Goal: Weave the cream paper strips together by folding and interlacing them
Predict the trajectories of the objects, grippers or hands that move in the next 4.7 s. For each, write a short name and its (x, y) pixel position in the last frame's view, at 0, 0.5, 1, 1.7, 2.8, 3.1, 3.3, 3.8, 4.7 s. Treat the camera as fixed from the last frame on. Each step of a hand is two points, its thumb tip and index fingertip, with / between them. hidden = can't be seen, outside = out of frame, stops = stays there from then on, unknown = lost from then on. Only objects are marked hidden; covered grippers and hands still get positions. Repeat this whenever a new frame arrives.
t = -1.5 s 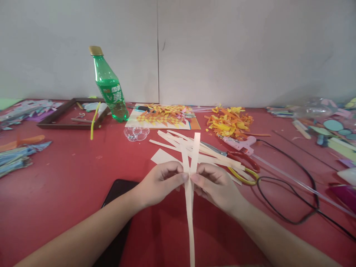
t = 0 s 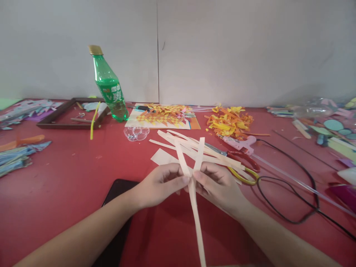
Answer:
left hand: (191, 179)/(190, 186) (193, 183)/(194, 188) (193, 182)/(196, 191) (190, 177)/(186, 192) (190, 175)/(192, 187) (189, 178)/(194, 188) (192, 185)/(200, 194) (190, 179)/(194, 187) (192, 181)/(195, 193)
right hand: (194, 172)/(198, 183) (192, 179)/(190, 186) (191, 175)/(194, 183) (192, 179)/(197, 187) (190, 178)/(195, 187) (193, 176)/(197, 185) (195, 175)/(195, 186) (194, 176)/(198, 185) (193, 185)/(190, 189)

